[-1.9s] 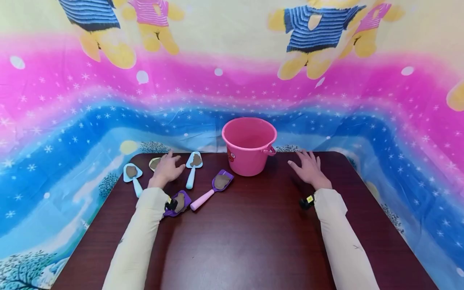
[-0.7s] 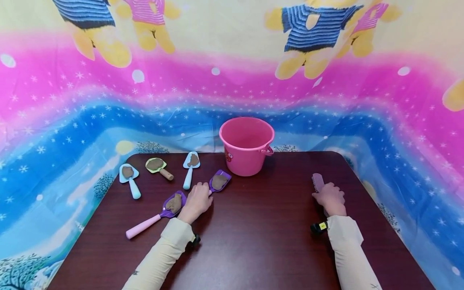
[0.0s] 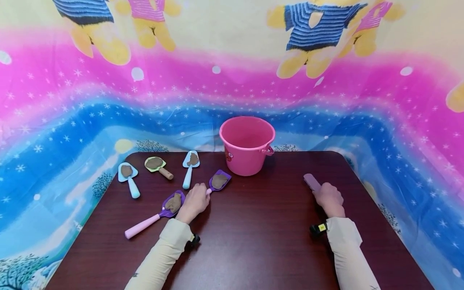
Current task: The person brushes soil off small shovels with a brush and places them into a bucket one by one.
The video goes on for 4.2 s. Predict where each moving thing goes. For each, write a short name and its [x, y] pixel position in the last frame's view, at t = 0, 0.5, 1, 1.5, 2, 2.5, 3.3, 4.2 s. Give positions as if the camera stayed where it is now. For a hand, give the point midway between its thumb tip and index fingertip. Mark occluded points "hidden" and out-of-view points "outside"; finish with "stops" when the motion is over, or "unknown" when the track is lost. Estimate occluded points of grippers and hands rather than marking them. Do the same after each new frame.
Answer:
purple toy shovel with pink handle: [214, 187] [213, 187] [216, 188] [226, 190] [228, 185] [226, 183] [223, 181] [223, 182]
mauve cleaning brush: [315, 185] [297, 182] [266, 183] [243, 183] [237, 184] [236, 180] [236, 176] [242, 175]
large brown soil clump: [219, 180] [218, 181] [223, 181] [232, 185] [240, 175] [239, 173] [238, 168] [242, 167]
left hand: [209, 195] [208, 195] [213, 195] [223, 198] [226, 192] [224, 189] [219, 185] [219, 186]
right hand: [321, 194] [302, 191] [272, 194] [250, 194] [244, 195] [243, 191] [243, 187] [248, 186]

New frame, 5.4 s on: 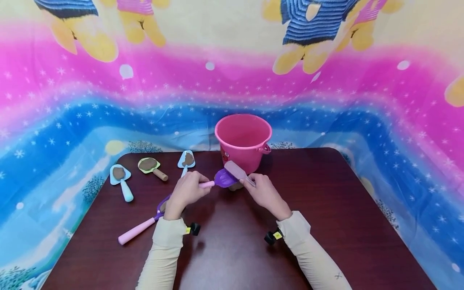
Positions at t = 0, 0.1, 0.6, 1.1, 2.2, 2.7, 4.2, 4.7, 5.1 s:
mauve cleaning brush: [239, 173] [237, 173] [230, 178] [234, 174] [244, 169] [240, 171] [243, 170] [248, 168] [250, 165]
right hand: [245, 184] [243, 185] [237, 190] [241, 186] [250, 181] [246, 183] [249, 182] [255, 177] [255, 176]

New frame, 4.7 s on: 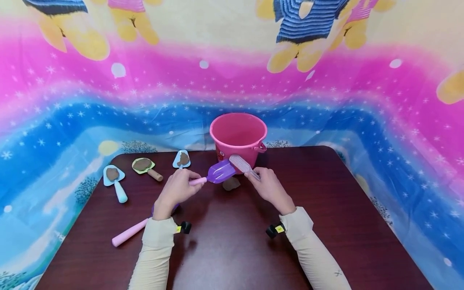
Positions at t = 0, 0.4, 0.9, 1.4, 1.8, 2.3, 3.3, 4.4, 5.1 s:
purple toy shovel with pink handle: [210, 178] [211, 180] [213, 184] [218, 183] [218, 180] [219, 173] stops
mauve cleaning brush: [244, 167] [246, 164] [244, 164] [243, 164] [243, 161] [238, 161] [232, 166] [242, 160] [250, 158]
left hand: [205, 182] [207, 186] [207, 193] [214, 193] [214, 189] [217, 182] stops
right hand: [250, 176] [251, 175] [251, 176] [250, 177] [249, 172] [245, 173] [240, 182] [247, 177] [256, 174]

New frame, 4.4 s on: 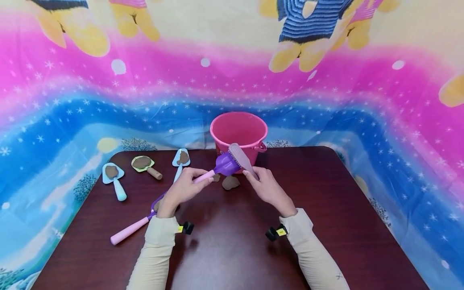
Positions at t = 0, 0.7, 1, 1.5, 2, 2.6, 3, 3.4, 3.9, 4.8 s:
mauve cleaning brush: [243, 160] [251, 157] [245, 157] [233, 165] [234, 164] [243, 159] [247, 156] [245, 156] [231, 165] [238, 161]
right hand: [247, 177] [256, 174] [252, 176] [239, 184] [240, 182] [248, 177] [253, 174] [250, 175] [238, 183] [243, 179]

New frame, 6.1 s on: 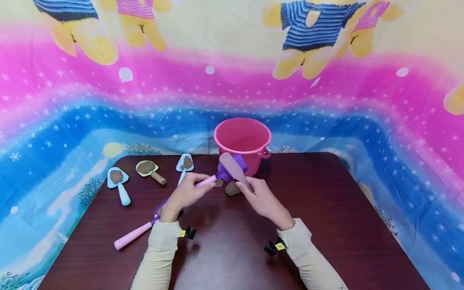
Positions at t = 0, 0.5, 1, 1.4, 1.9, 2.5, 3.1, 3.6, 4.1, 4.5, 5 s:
purple toy shovel with pink handle: [218, 176] [218, 177] [219, 176] [218, 176] [216, 176] [216, 176] [212, 172] [210, 167] [214, 159] [218, 150] [226, 142]
mauve cleaning brush: [235, 170] [230, 174] [236, 171] [242, 167] [247, 164] [251, 162] [253, 161] [254, 167] [253, 182] [251, 186] [250, 189]
left hand: [217, 183] [217, 183] [217, 183] [216, 183] [215, 183] [214, 183] [211, 181] [208, 176] [213, 166] [217, 156] [224, 147]
right hand: [242, 189] [235, 192] [243, 188] [247, 185] [253, 182] [256, 179] [258, 178] [263, 185] [263, 196] [263, 200] [262, 201]

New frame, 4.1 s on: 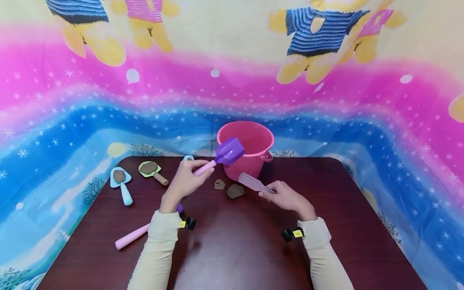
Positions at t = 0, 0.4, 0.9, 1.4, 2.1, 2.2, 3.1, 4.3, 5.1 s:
purple toy shovel with pink handle: [218, 161] [221, 152] [229, 144] [232, 144] [231, 143] [231, 144] [228, 144] stops
left hand: [216, 167] [220, 158] [227, 149] [230, 148] [228, 144] [228, 144] [232, 142] [187, 166] [148, 222]

